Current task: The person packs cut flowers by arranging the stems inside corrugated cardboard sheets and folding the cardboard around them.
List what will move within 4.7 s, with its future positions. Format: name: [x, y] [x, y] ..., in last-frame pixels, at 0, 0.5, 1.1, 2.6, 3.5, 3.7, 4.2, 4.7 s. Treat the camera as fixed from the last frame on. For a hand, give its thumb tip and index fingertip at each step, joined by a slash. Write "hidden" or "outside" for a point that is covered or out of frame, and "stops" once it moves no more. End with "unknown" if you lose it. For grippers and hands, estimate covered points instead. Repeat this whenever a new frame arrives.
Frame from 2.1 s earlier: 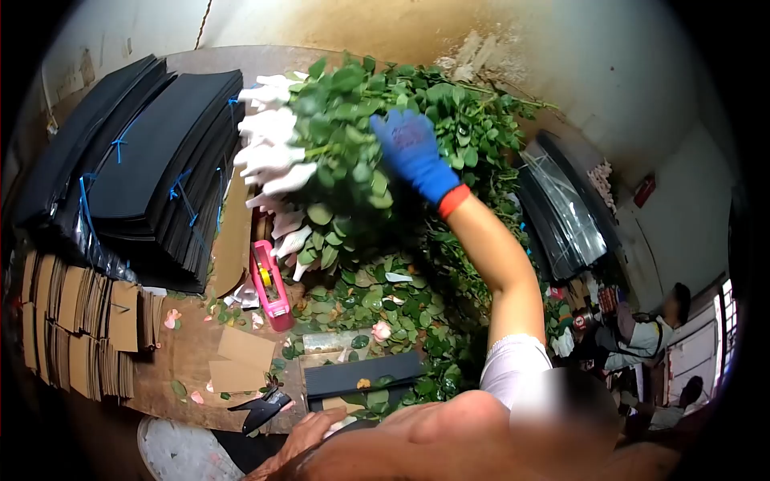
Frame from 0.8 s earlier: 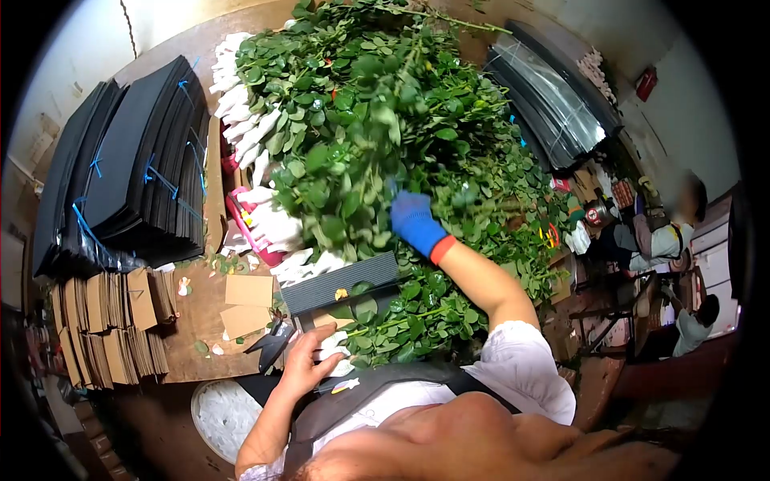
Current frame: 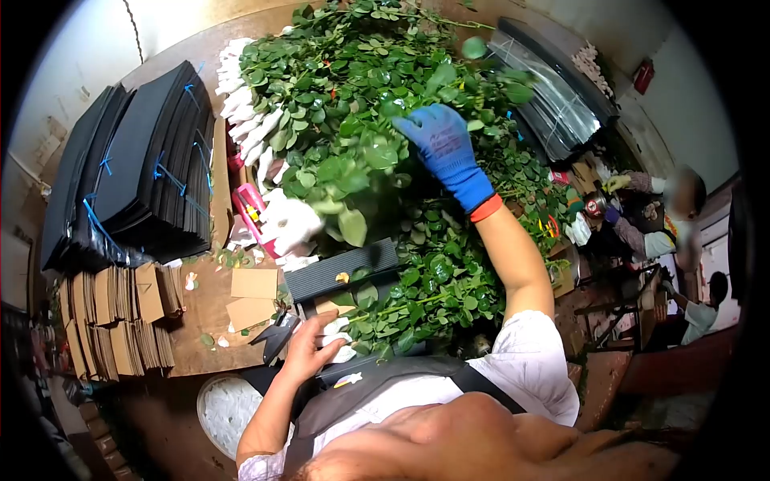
long-stemmed rose: [373, 168] [376, 161] [414, 276] hidden hidden hidden hidden hidden
left hand: [341, 343]/[334, 317] [338, 331]/[334, 316] [339, 331]/[312, 295] [339, 331]/[325, 300] stops
right hand: [415, 127]/[398, 119] [419, 163]/[406, 146] [457, 263]/[446, 258] [472, 228]/[450, 210] [372, 139]/[354, 133] [345, 109]/[330, 102] [374, 125]/[371, 116] [403, 184]/[404, 181]

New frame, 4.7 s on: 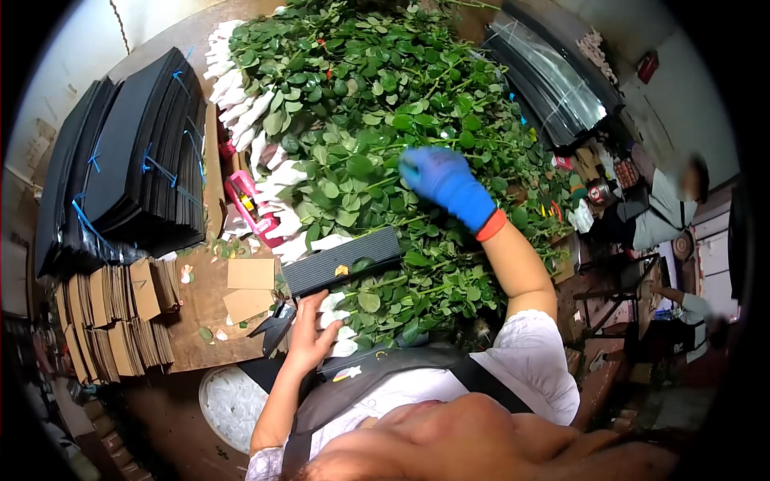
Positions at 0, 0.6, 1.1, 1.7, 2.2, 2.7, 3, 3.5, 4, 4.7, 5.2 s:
long-stemmed rose: hidden hidden hidden [428, 163] [411, 228] [328, 334] [339, 293] stops
white foam bud sleeves: hidden hidden hidden hidden [331, 328] [331, 328] [326, 322] [307, 326] [312, 322] [308, 336] [310, 343]
left hand: [340, 324]/[325, 292] [340, 324]/[325, 292] [340, 324]/[326, 293] [338, 324]/[325, 293] [337, 322]/[319, 292] [333, 325]/[321, 292] [335, 319]/[316, 305] [294, 314]/[298, 324] [311, 311]/[312, 321] [310, 329]/[307, 339] [323, 338]/[310, 335]
right hand: [406, 170]/[406, 166] [457, 66]/[442, 47] [392, 161]/[392, 151] [489, 179]/[480, 159] [493, 235]/[481, 219] [386, 315]/[368, 284] [351, 289]/[361, 277] [352, 290]/[363, 278] [354, 294]/[364, 280] [362, 307]/[366, 270] [361, 330]/[366, 322]

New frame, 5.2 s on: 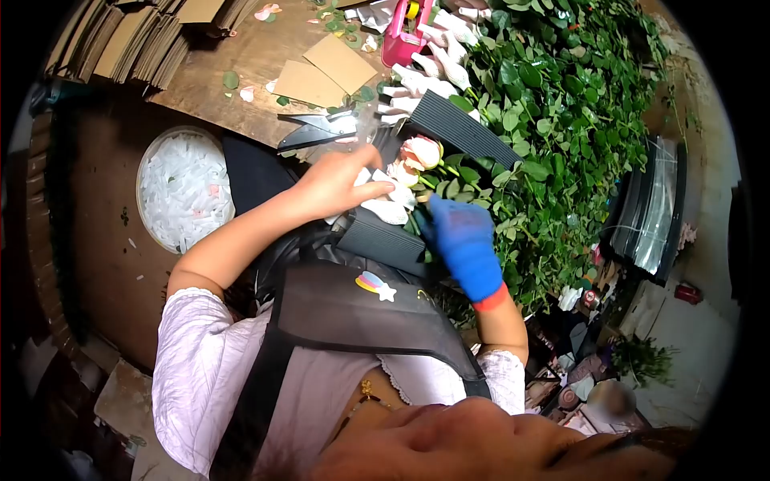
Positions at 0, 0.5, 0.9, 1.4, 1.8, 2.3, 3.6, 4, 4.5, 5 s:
small brown cardboard card: [339, 64] [339, 64] [339, 64] [339, 64] [339, 64] [339, 64] [339, 64] [339, 64] [345, 64] [412, 167]
white foam bud sleeves: [371, 180] [347, 188] [283, 158] hidden hidden hidden hidden hidden hidden hidden
left hand: [386, 187]/[371, 171] [367, 198]/[352, 182] [286, 157]/[275, 162] [393, 219]/[395, 143] [397, 211]/[399, 148] [411, 191]/[401, 168] [410, 171]/[400, 157] [403, 167]/[398, 152] [327, 73]/[351, 48] [417, 164]/[427, 140]
right hand: [420, 212]/[430, 209] [409, 227]/[425, 219] [416, 223]/[422, 222] [410, 226]/[421, 217] [412, 210]/[423, 204] [425, 194]/[435, 186] [438, 162]/[447, 170] [455, 177]/[461, 162] [473, 195]/[481, 169] [444, 200]/[433, 200]

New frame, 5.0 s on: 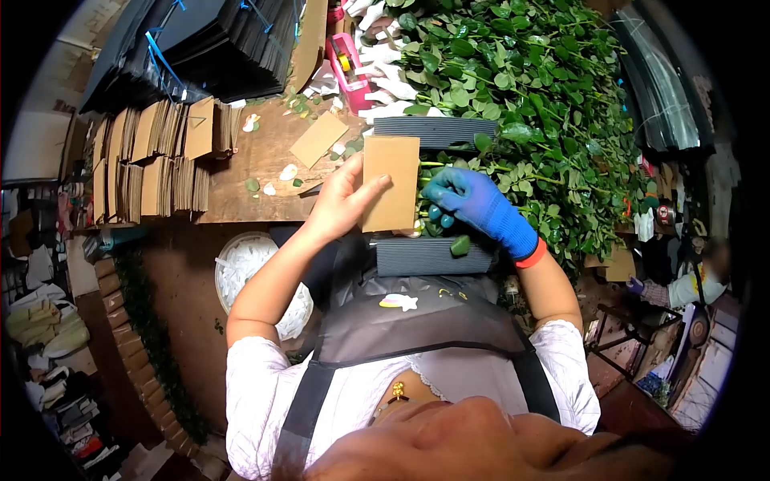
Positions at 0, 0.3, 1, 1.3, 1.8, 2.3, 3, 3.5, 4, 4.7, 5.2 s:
black corrugated cardboard sheet: [433, 198] [433, 198] [435, 188] [436, 208] [438, 182] [427, 195] [420, 191] [421, 192] [420, 195] [410, 194] [410, 193]
small brown cardboard card: [390, 183] [414, 200] [419, 203] [420, 187] [410, 167] hidden hidden hidden hidden hidden hidden
black stapler: [315, 190] [315, 190] [315, 190] [315, 190] [315, 190] [315, 190] [341, 184] [347, 193] [368, 202] [349, 203] [349, 172]
left hand: [387, 178]/[389, 156] [411, 195]/[408, 188] [419, 222]/[413, 168] [409, 201]/[413, 166] [406, 220]/[422, 195] [402, 230]/[421, 207] [338, 205]/[329, 177] [348, 228]/[348, 197] [350, 230]/[346, 207] [346, 234]/[341, 231] [332, 164]/[331, 156]
right hand: [431, 194]/[428, 199] [438, 195]/[437, 197] [472, 275]/[482, 275] [451, 247]/[452, 206] [431, 184]/[437, 177] [441, 167]/[426, 147] [444, 211]/[417, 190] [446, 222]/[420, 189] [447, 212]/[421, 189] stops

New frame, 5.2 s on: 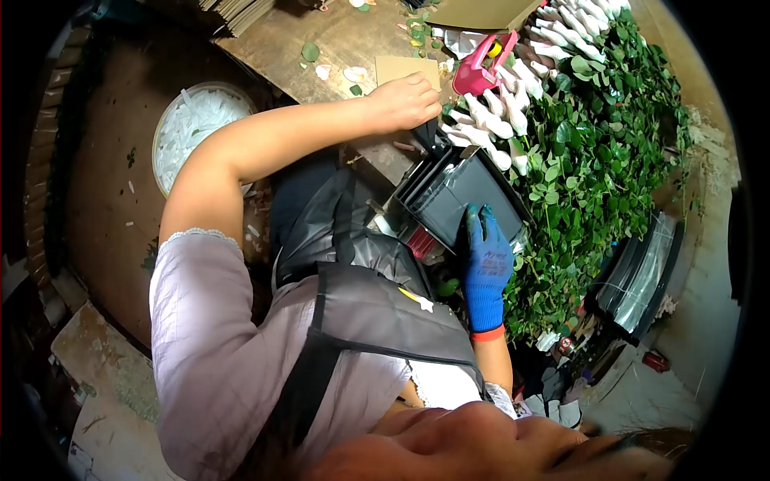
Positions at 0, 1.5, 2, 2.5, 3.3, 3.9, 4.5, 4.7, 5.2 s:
black corrugated cardboard sheet: [463, 200] [485, 223] [472, 216] [471, 215] [469, 212] [470, 210] [472, 212] stops
black stapler: [428, 135] [496, 244] [538, 275] [485, 274] [449, 143] [442, 146] stops
left hand: [419, 113]/[426, 107] [458, 257]/[497, 215] [466, 246]/[502, 220] unknown
right hand: [478, 238]/[473, 205] [473, 262]/[523, 234] [512, 289]/[531, 267] [468, 291]/[494, 274] [515, 263]/[525, 246] [488, 260]/[510, 244] [488, 259]/[510, 243] [488, 259]/[511, 244] [560, 199]/[567, 179]

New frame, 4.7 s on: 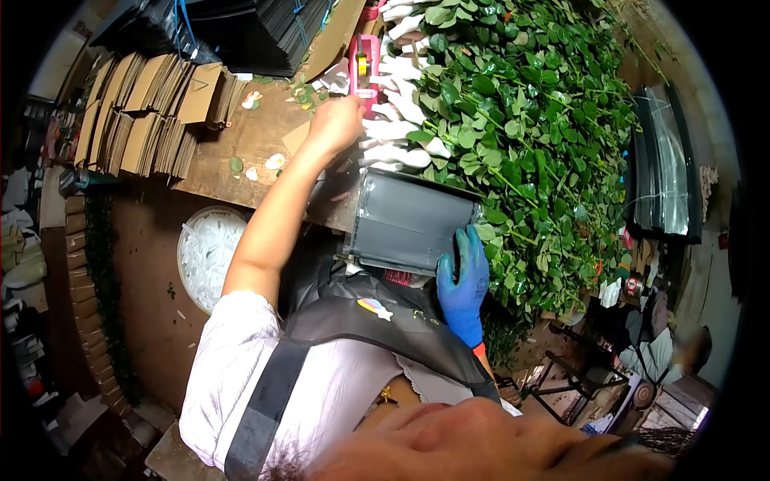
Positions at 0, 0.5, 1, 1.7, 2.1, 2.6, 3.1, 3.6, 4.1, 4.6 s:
strip of clear tape: [360, 106] [357, 107] [359, 128] [500, 234] [478, 241] [478, 231] [478, 231] [478, 231] [478, 231] hidden
strip of clear tape: hidden hidden hidden hidden hidden hidden [357, 85] [397, 191] [364, 222] hidden
left hand: [363, 108]/[356, 110] [367, 113]/[373, 124] [352, 105]/[358, 119] [497, 195]/[501, 189] [484, 197]/[512, 185] [344, 103]/[341, 93] [363, 91]/[359, 105] [415, 190]/[394, 193] [353, 233]/[340, 249] [349, 209]/[379, 210]
right hand: [447, 258]/[462, 232] [443, 163]/[443, 138] [372, 152]/[378, 158] [520, 255]/[496, 256] [451, 267]/[440, 272] [440, 295]/[449, 296] [439, 299]/[448, 304] [438, 308]/[448, 312] [375, 268]/[378, 245] [414, 337]/[442, 308]

